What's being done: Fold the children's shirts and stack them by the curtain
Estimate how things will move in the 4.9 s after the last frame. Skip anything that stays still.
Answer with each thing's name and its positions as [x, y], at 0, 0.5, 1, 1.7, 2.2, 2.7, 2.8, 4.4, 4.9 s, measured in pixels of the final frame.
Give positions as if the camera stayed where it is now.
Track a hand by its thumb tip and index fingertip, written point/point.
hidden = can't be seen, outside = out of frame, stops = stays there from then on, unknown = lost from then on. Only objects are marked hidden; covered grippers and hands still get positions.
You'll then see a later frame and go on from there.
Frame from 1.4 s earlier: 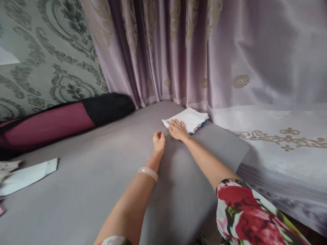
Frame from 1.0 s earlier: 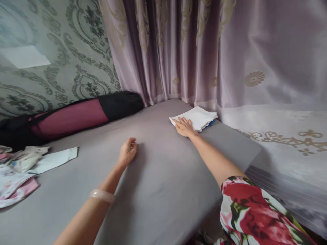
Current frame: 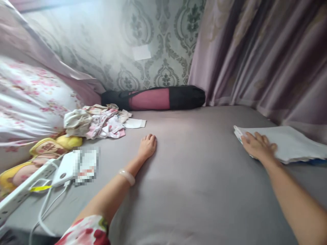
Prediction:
pink heart-print long-sleeved child's shirt: [105, 125] [105, 125] [105, 125] [105, 125] [105, 125] [111, 121] [109, 120] [162, 148] [210, 154]
left hand: [156, 140]/[156, 138] [155, 140]/[155, 138] [154, 139]/[155, 138] [110, 131]/[111, 129] [102, 133]/[95, 130] [111, 123]/[112, 125] [116, 123]/[116, 126] [211, 175]/[212, 163] [219, 136]/[220, 144]
right hand: [243, 137]/[246, 134] [228, 139]/[227, 134] [188, 143]/[188, 139] [183, 145]/[183, 139] stops

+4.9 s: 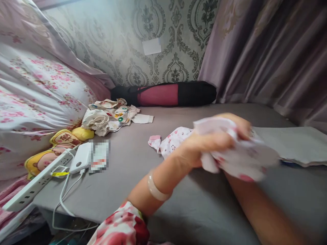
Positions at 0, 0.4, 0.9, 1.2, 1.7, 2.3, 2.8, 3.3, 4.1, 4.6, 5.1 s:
pink heart-print long-sleeved child's shirt: [225, 151] [202, 131] [198, 155] [197, 155] [199, 156] [200, 155] [201, 156] [197, 153] [181, 117] [188, 117] [191, 107]
left hand: [243, 131]/[240, 140] [146, 105]/[146, 109] [140, 133]/[138, 135] [146, 131]/[144, 125] [180, 141]/[184, 137] [180, 139]/[178, 139] [175, 140]/[176, 140] [165, 130]/[165, 131] [144, 79]/[148, 80] [157, 76]/[155, 78] [156, 72]/[154, 74]

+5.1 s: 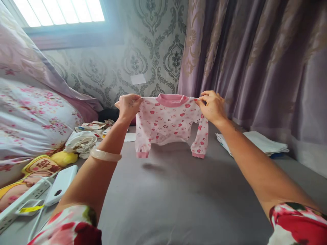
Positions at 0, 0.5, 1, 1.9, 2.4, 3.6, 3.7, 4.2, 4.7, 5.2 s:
pink heart-print long-sleeved child's shirt: [170, 121] [170, 137] [168, 133] [170, 130] [170, 128] [167, 160] [169, 161] [169, 166] stops
left hand: [143, 99]/[141, 100] [145, 103]/[144, 104] [143, 102]/[142, 104] [149, 101]/[146, 102] [145, 103]/[143, 104] [139, 125]/[141, 126] [143, 131]/[145, 132] [149, 136]/[150, 137] [149, 136]/[150, 137] [153, 137]/[153, 138]
right hand: [193, 98]/[196, 102] [193, 106]/[191, 111] [196, 107]/[193, 112] [197, 100]/[197, 103] [194, 100]/[195, 103] [189, 119]/[189, 121] [187, 126]/[188, 127] [185, 133]/[185, 134] [181, 133]/[181, 134] [179, 135]/[179, 136]

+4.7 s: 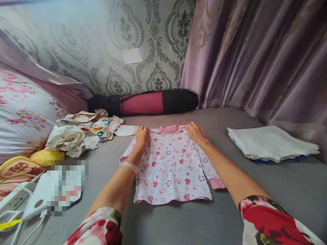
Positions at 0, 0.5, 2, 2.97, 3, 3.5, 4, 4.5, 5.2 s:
left hand: [147, 131]/[149, 132] [152, 132]/[153, 132] [189, 140]/[190, 141] [193, 140]/[195, 135] [193, 140]/[195, 135] [192, 140]/[195, 134] [196, 142]/[194, 134] [191, 137]/[189, 132] [188, 138]/[184, 132]
right hand: [186, 128]/[186, 128] [184, 129]/[183, 130] [214, 178]/[214, 179] [219, 179]/[214, 181] [218, 178]/[214, 181] [240, 131]/[237, 130] [247, 124]/[247, 123] [234, 125]/[231, 125] [189, 135]/[186, 130]

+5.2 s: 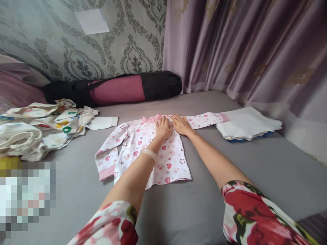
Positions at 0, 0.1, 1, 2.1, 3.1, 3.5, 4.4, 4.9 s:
pink heart-print long-sleeved child's shirt: [152, 148] [152, 148] [152, 150] [154, 150] [152, 150] [152, 150] [156, 149] [161, 148]
left hand: [171, 125]/[168, 119] [172, 127]/[169, 122] [191, 181]/[186, 173] [201, 174]/[197, 178] [171, 160]/[164, 149] [174, 162]/[164, 148] [105, 153]/[99, 151] [104, 158]/[101, 160]
right hand: [173, 122]/[170, 117] [173, 123]/[170, 117] [184, 130]/[178, 130] [187, 126]/[180, 128] [160, 133]/[162, 127] [155, 122]/[160, 116] [136, 130]/[139, 122] [135, 126]/[140, 119]

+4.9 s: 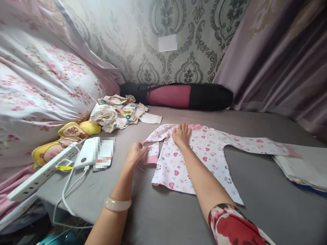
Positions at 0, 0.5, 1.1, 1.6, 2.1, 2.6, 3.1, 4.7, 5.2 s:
left hand: [148, 148]/[144, 148] [145, 140]/[144, 138] [141, 126]/[138, 121] [139, 120]/[135, 121] unknown
right hand: [176, 129]/[180, 124] [179, 128]/[179, 124] [169, 131]/[168, 129] [168, 132]/[167, 129] [168, 132]/[167, 129] [168, 132]/[167, 128] [163, 133]/[165, 127] [160, 188]/[151, 186] [155, 175]/[152, 174]

